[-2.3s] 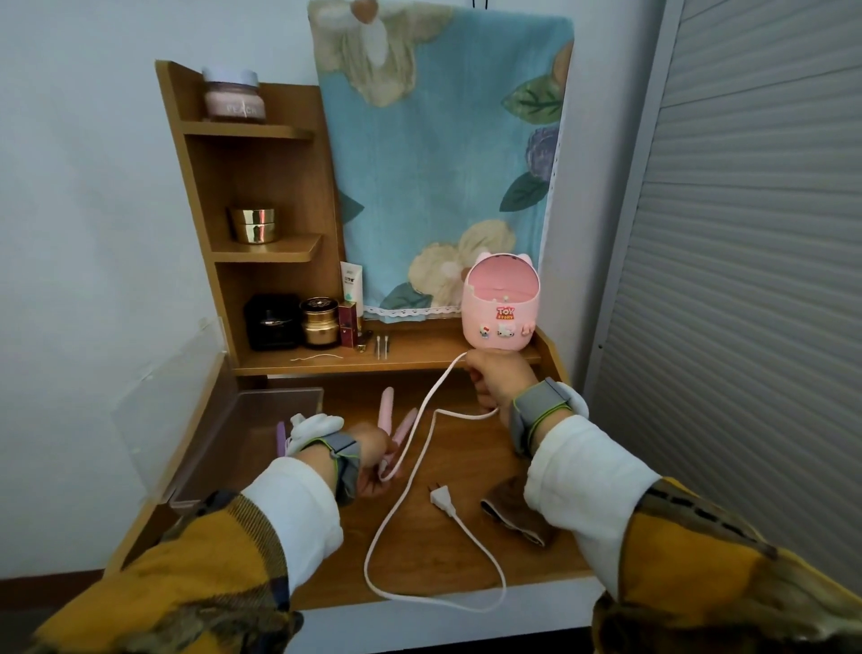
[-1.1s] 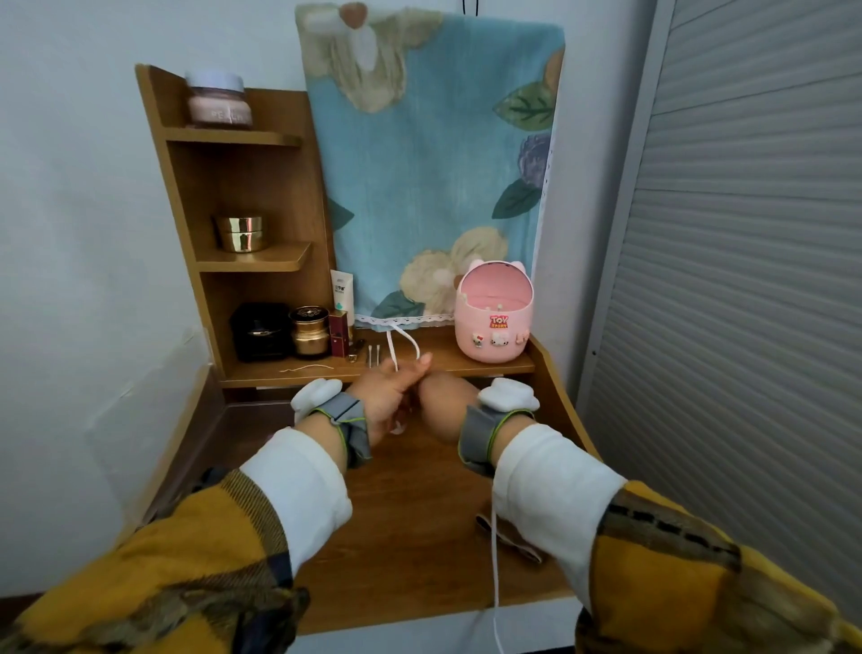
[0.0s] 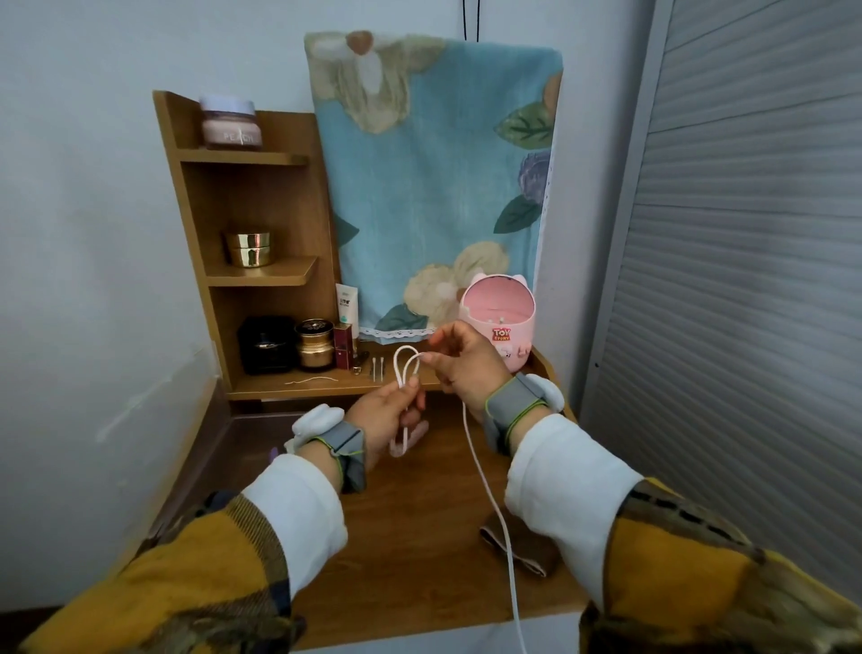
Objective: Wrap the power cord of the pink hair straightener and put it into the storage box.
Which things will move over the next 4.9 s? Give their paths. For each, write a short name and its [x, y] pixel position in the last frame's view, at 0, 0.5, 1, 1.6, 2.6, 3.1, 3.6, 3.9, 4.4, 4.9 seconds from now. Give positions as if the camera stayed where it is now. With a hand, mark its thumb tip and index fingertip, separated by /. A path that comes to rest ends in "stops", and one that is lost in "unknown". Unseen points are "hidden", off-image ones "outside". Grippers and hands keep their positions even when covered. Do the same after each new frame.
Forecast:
pink hair straightener with white cord: [404, 432] [408, 433] [399, 430] [414, 435] [402, 441] [413, 441] [413, 447] [426, 423] [424, 415] [417, 422]
left hand: [415, 374]/[424, 402] [425, 365]/[418, 385] [368, 353]/[377, 372] [427, 391]/[429, 414] [392, 364]/[409, 397] [412, 374]/[411, 409] [432, 416]/[422, 421] [424, 414]/[437, 420] [432, 418]/[428, 430] [415, 410]/[402, 413]
right hand: [422, 358]/[432, 345] [422, 412]/[433, 407] [453, 459]/[451, 457] [421, 373]/[432, 359] [404, 433]/[396, 413] [452, 404]/[438, 403] [447, 380]/[422, 361] [400, 391]/[407, 407] [414, 391]/[420, 396] [410, 401]/[418, 403]

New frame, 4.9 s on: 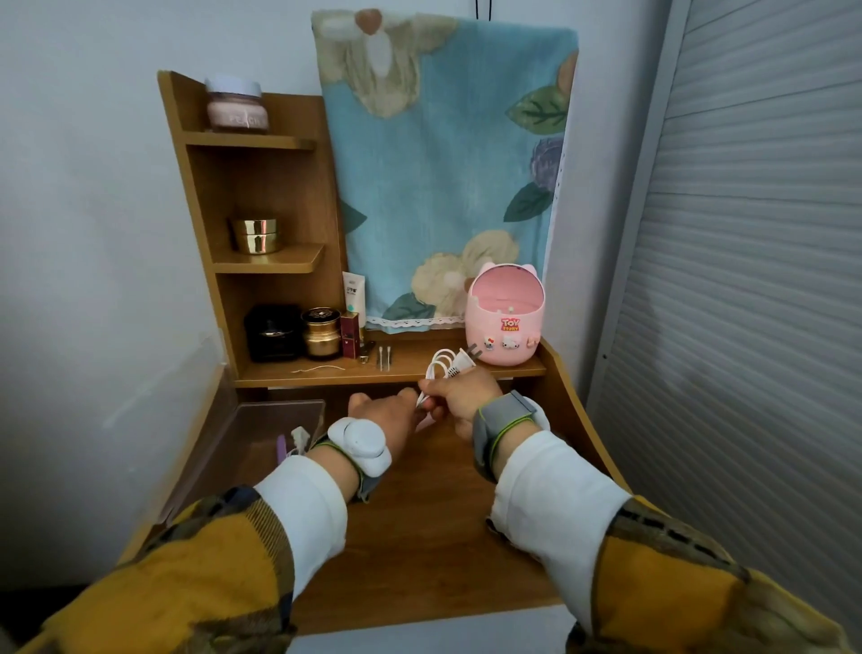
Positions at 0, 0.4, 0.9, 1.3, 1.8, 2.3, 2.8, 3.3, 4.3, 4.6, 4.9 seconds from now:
pink hair straightener with white cord: [427, 411] [408, 431] [397, 427] [399, 417] [421, 417] [428, 421] [413, 423] [414, 428] stops
thin twist tie: [318, 368] [322, 367] [327, 365] [370, 397] [406, 372] [425, 374] [420, 389] [410, 372] hidden hidden [418, 397]
left hand: [424, 399]/[411, 402] [355, 375]/[353, 363] [308, 380]/[319, 359] [366, 382]/[371, 381] [422, 383]/[422, 382] [438, 392]/[441, 392] [412, 382]/[408, 379] [415, 385]/[415, 383] [418, 390]/[417, 385] [416, 390]/[419, 385] [415, 399]/[421, 390]
right hand: [420, 390]/[428, 393] [406, 400]/[412, 401] [394, 396]/[399, 394] [393, 388]/[397, 385] [425, 374]/[433, 373] [430, 377]/[445, 377] [459, 366]/[460, 352] [417, 378]/[419, 377] [425, 356]/[431, 394] [420, 387]/[425, 399] [425, 393]/[421, 392]

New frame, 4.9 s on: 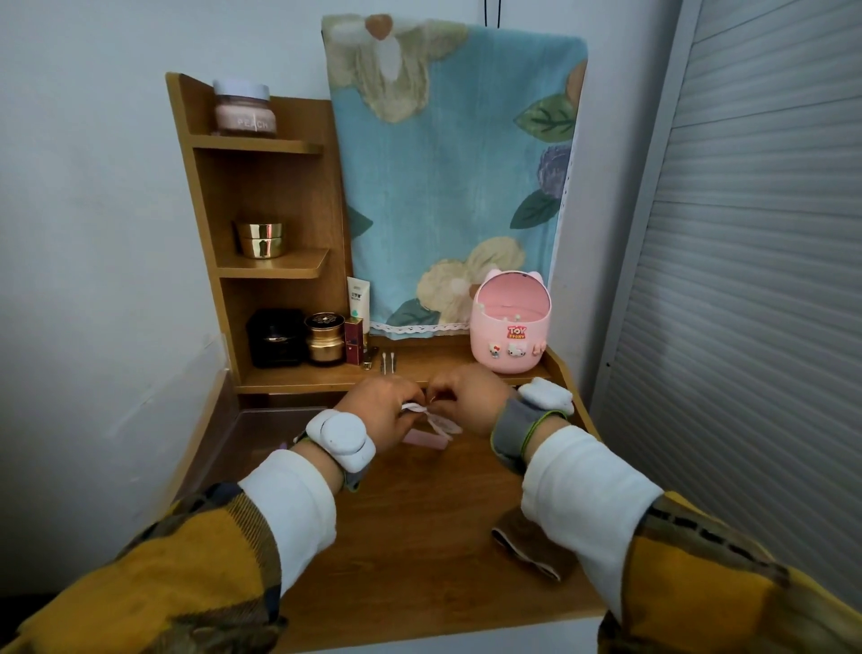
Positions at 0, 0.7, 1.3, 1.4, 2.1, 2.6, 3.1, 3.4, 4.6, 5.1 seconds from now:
pink hair straightener with white cord: [424, 437] [426, 438] [421, 435] [420, 436] [420, 435] [421, 419] [351, 407] [262, 428] [260, 480] [342, 500]
thin twist tie: [426, 407] [424, 399] [422, 392] [420, 395] [423, 385] hidden hidden hidden hidden hidden
clear plastic storage box with lid: [246, 445] [246, 445] [246, 445] [246, 445] [246, 445] [246, 445] [246, 445] [246, 445] [246, 445] [332, 521]
left hand: [421, 409]/[426, 399] [421, 401]/[425, 385] [419, 397]/[416, 389] [416, 392]/[417, 383] [422, 391]/[415, 391] [368, 289]/[379, 300] [314, 329]/[304, 321] [271, 398]/[269, 374] [253, 509]/[261, 499] [335, 503]/[341, 484]
right hand: [431, 402]/[426, 401] [427, 397]/[434, 412] [425, 387]/[430, 390] [438, 367]/[445, 396] [440, 376]/[446, 385] [391, 423]/[393, 413] [341, 371]/[343, 375] [286, 357]/[272, 362] [299, 453]/[277, 456] [366, 507]/[365, 495]

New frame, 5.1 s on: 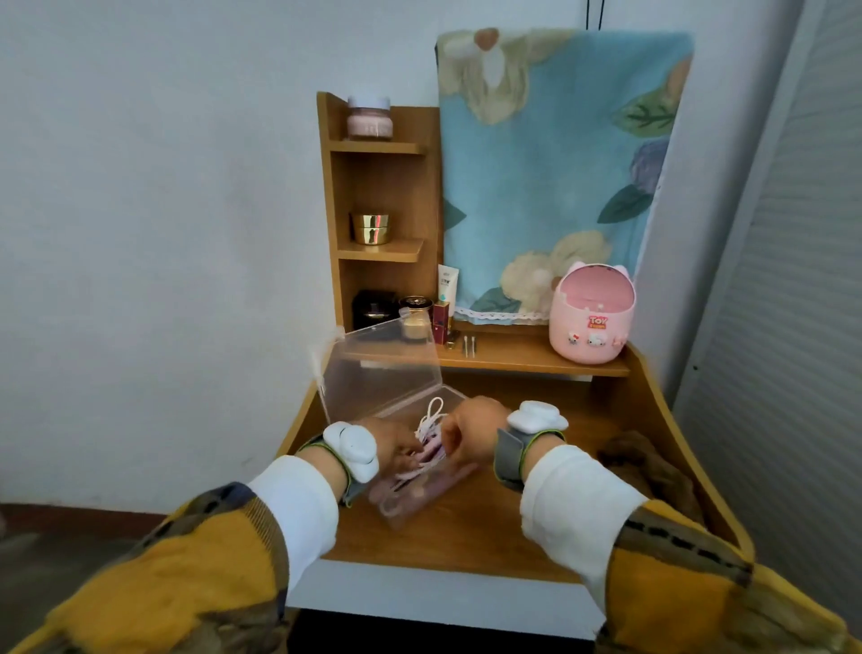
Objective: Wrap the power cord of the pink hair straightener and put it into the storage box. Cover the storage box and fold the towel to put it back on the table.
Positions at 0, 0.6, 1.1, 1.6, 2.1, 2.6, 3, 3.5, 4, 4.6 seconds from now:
pink hair straightener with white cord: [431, 442] [405, 378] stops
clear plastic storage box with lid: [420, 461] [440, 428] [449, 419] [449, 426] [451, 425] [449, 420] [419, 396] [394, 383] stops
brown towel: [646, 479] [646, 479] [646, 479] [646, 479] [646, 479] [646, 479] [646, 479] [646, 479] [646, 479] [534, 460]
left hand: [419, 454]/[422, 442] [400, 374]/[384, 363] [417, 309]/[399, 286] [415, 418]/[426, 401] [414, 435]/[429, 403] [421, 439]/[424, 399] [413, 413]/[396, 373] [400, 405]/[378, 359] [480, 435]/[470, 392] [532, 420]/[518, 404]
right hand: [445, 460]/[444, 450] [433, 391]/[446, 389] [495, 332]/[518, 303] [474, 449]/[467, 421] [487, 444]/[474, 417] [493, 437]/[501, 398] [455, 425]/[479, 386] [433, 407]/[449, 376] [541, 429]/[545, 413] [551, 400]/[545, 388]

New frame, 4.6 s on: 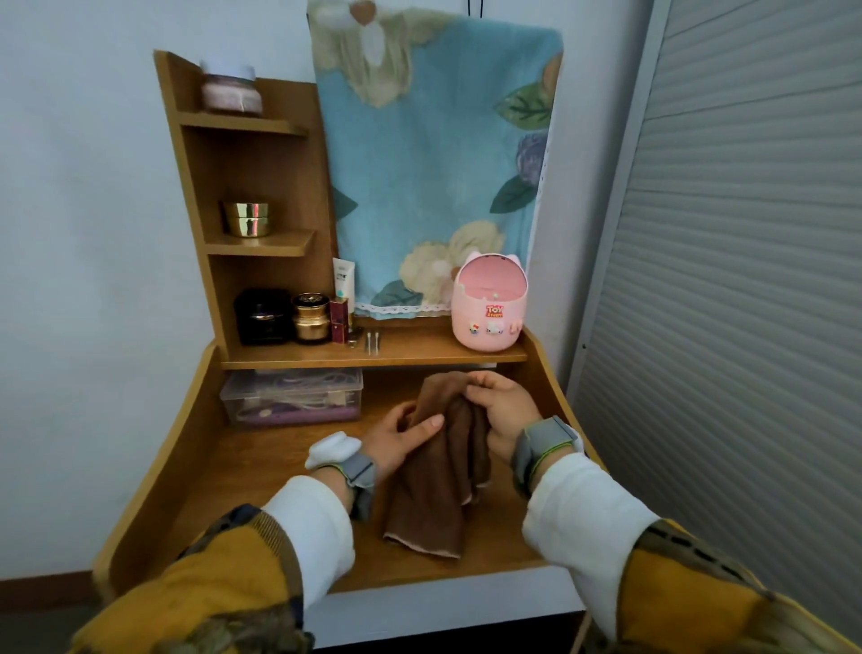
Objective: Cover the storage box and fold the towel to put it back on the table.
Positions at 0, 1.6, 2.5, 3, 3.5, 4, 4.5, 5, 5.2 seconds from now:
brown towel: [439, 461] [387, 465] [340, 472] [362, 474] [365, 468] [443, 406] [429, 413] [276, 430] [268, 429]
left hand: [440, 416]/[427, 400] [406, 499]/[403, 455] [296, 449]/[287, 410] [326, 451]/[322, 456] [359, 468]/[350, 429] [433, 433]/[429, 414] [406, 433]/[418, 421] [265, 409]/[273, 373] [263, 408]/[275, 374]
right hand: [459, 393]/[451, 382] [492, 418]/[498, 417] [389, 458]/[408, 451] [343, 432]/[356, 421] [379, 460]/[396, 444] [464, 387]/[457, 384] [422, 425]/[444, 397] [272, 438]/[259, 414] [263, 429]/[260, 406]

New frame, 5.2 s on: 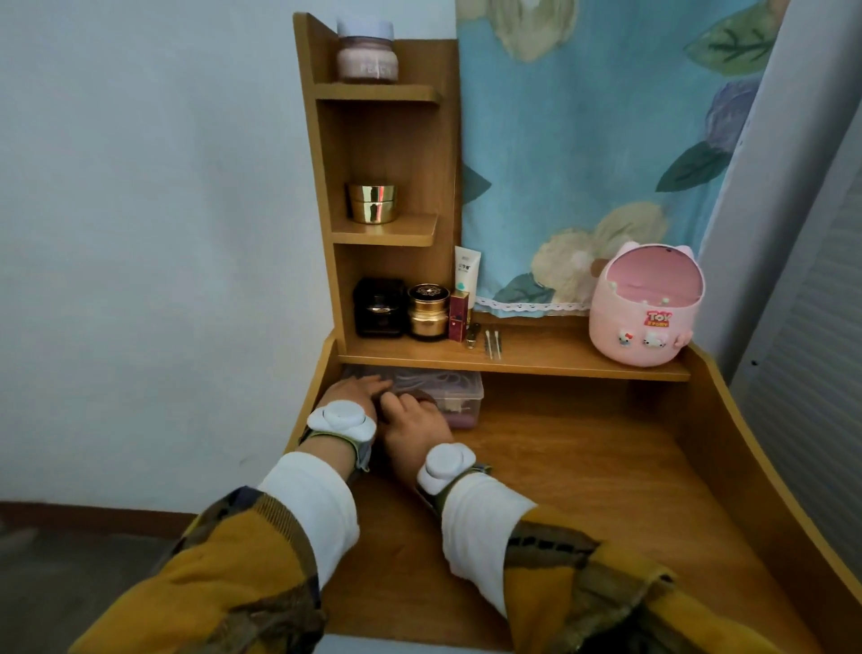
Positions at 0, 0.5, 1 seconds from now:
brown towel: [384, 434] [490, 419] [556, 408]
left hand: [377, 408]/[389, 370] [390, 410]/[392, 374] [440, 410]/[444, 371]
right hand: [379, 433]/[375, 406] [503, 433]/[502, 413] [523, 419]/[543, 395]

